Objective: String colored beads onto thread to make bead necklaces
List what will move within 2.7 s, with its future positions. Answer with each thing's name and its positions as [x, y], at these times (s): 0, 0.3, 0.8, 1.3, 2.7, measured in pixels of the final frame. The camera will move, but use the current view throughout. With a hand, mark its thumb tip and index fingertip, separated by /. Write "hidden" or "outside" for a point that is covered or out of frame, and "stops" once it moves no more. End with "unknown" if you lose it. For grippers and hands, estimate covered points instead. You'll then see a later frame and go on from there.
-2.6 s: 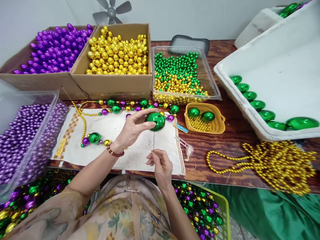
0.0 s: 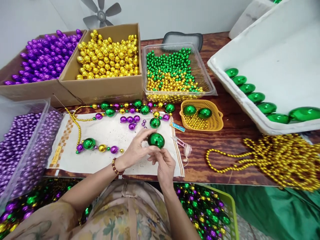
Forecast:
large shiny green bead: [156, 141] [165, 146] [159, 148] [153, 149] [148, 153]
long beading needle with thread: hidden [164, 135] [156, 137] [147, 137] [182, 144]
left hand: [157, 146]/[157, 129] [145, 130]/[147, 129] [148, 124]/[150, 121] [138, 121]/[143, 119] [162, 150]/[162, 154]
right hand: [156, 149]/[154, 152] [165, 154]/[162, 158] [162, 157]/[160, 160] [158, 160]/[155, 164] [183, 142]/[181, 143]

